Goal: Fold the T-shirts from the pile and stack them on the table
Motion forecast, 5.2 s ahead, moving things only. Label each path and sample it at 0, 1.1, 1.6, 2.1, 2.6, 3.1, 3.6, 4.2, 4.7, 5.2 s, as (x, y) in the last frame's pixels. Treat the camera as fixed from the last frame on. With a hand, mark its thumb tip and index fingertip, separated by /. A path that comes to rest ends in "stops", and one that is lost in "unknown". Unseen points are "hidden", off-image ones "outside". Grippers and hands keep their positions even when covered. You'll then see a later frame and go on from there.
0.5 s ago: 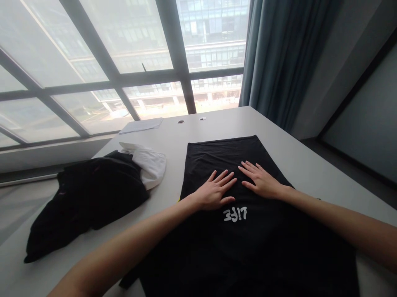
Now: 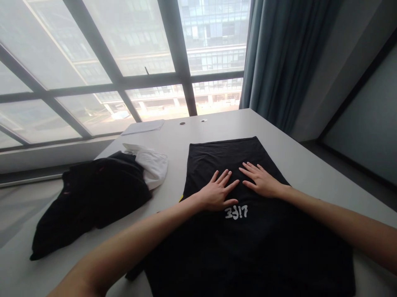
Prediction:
black T-shirt with white LIFE lettering and yellow print: (236, 208) (236, 208) (236, 208) (236, 208) (236, 213) (237, 219) (237, 222) (237, 223) (241, 213) (240, 210)
left hand: (237, 200)/(240, 179) (217, 197)/(219, 179) (194, 221)/(199, 201) (169, 229)/(177, 207) (156, 224)/(152, 224) (154, 233)/(157, 224) (151, 229)/(164, 218) (182, 226)/(182, 216) (196, 214)/(200, 200) (193, 208)/(196, 201)

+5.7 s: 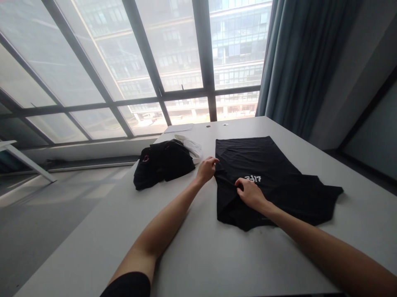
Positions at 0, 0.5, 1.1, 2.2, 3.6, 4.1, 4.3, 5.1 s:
left hand: (214, 164)/(221, 162) (214, 166)/(217, 165) (243, 220)/(246, 197) (232, 201)/(235, 202) (224, 181)/(225, 174) (227, 184)/(229, 175) (228, 185)/(230, 175) (263, 184)/(267, 177)
right hand: (239, 189)/(235, 186) (234, 191)/(235, 193) (221, 173)/(221, 172) (222, 173)/(224, 170) (228, 190)/(228, 180) (256, 173)/(254, 169) (306, 169)/(308, 168) (319, 177)/(319, 178)

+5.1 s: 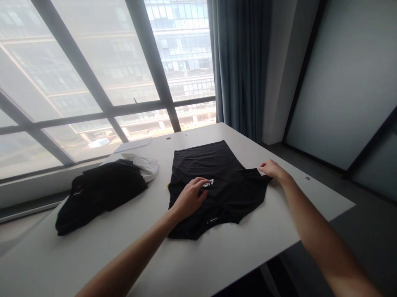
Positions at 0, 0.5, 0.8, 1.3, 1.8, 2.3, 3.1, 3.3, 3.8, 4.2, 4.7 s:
left hand: (207, 190)/(211, 182) (265, 192)/(266, 194) (258, 185)/(263, 183) (248, 187)/(255, 185) (252, 192)/(257, 190) (258, 201)/(264, 193) (245, 179)/(248, 175) (241, 177)/(244, 173) (233, 173)/(229, 167) (227, 180)/(230, 166) (226, 183)/(229, 168)
right hand: (258, 170)/(259, 171) (253, 172)/(253, 170) (251, 167)/(252, 165) (250, 157)/(245, 156) (248, 165)/(246, 164) (251, 167)/(248, 165) (257, 176)/(258, 172) (253, 169)/(255, 167) (237, 164)/(233, 162) (238, 167)/(236, 165) (238, 167)/(236, 165)

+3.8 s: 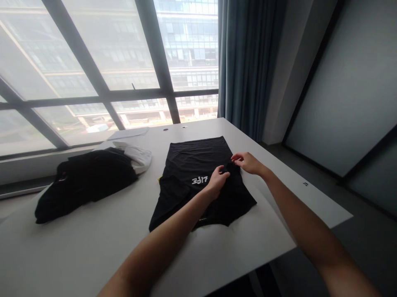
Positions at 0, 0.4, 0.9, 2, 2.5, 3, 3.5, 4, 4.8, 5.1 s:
left hand: (229, 173)/(225, 165) (222, 179)/(226, 165) (220, 183)/(225, 167) (275, 234)/(261, 201) (274, 232)/(261, 202) (274, 232)/(262, 203) (274, 234)/(264, 205) (274, 235)/(268, 211) stops
right hand: (234, 163)/(230, 161) (234, 167)/(232, 164) (235, 167)/(233, 164) (221, 171)/(221, 162) (230, 161)/(231, 154) (229, 166)/(230, 159) (230, 163)/(234, 156) (225, 168)/(226, 159) (229, 169)/(229, 161) (230, 167)/(231, 159)

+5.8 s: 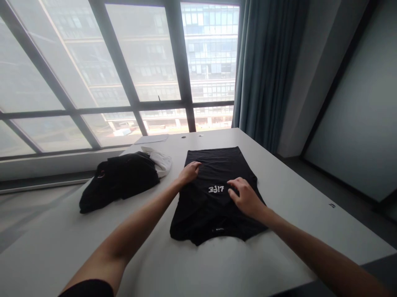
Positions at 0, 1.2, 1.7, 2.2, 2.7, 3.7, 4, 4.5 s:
black T-shirt with white LIFE lettering and yellow print: (217, 191) (217, 191) (217, 191) (218, 191) (218, 191) (217, 188) (219, 182) (214, 178)
left hand: (199, 167)/(203, 164) (197, 260)/(211, 231) (195, 264)/(211, 236) (197, 258)/(210, 240) (198, 249)/(207, 242) (193, 214)/(197, 214) (201, 181)/(196, 186) (201, 175)/(194, 177)
right hand: (231, 190)/(227, 184) (244, 247)/(234, 224) (250, 242)/(241, 228) (251, 239)/(245, 233) (251, 239)/(246, 238) (249, 211)/(249, 217) (235, 179)/(237, 185) (227, 168)/(227, 171)

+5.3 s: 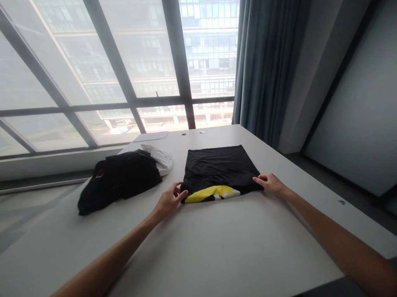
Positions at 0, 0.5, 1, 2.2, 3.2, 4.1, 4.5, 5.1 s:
left hand: (186, 192)/(183, 184) (188, 188)/(187, 184) (192, 175)/(186, 178) (194, 166)/(196, 163) (190, 179)/(192, 174) (209, 174)/(207, 166) (205, 195)/(207, 182) (203, 176)/(205, 171)
right hand: (254, 179)/(262, 186) (260, 180)/(259, 181) (246, 170)/(248, 172) (241, 160)/(242, 160) (252, 168)/(252, 167) (235, 167)/(235, 162) (245, 183)/(240, 173) (244, 174)/(240, 167)

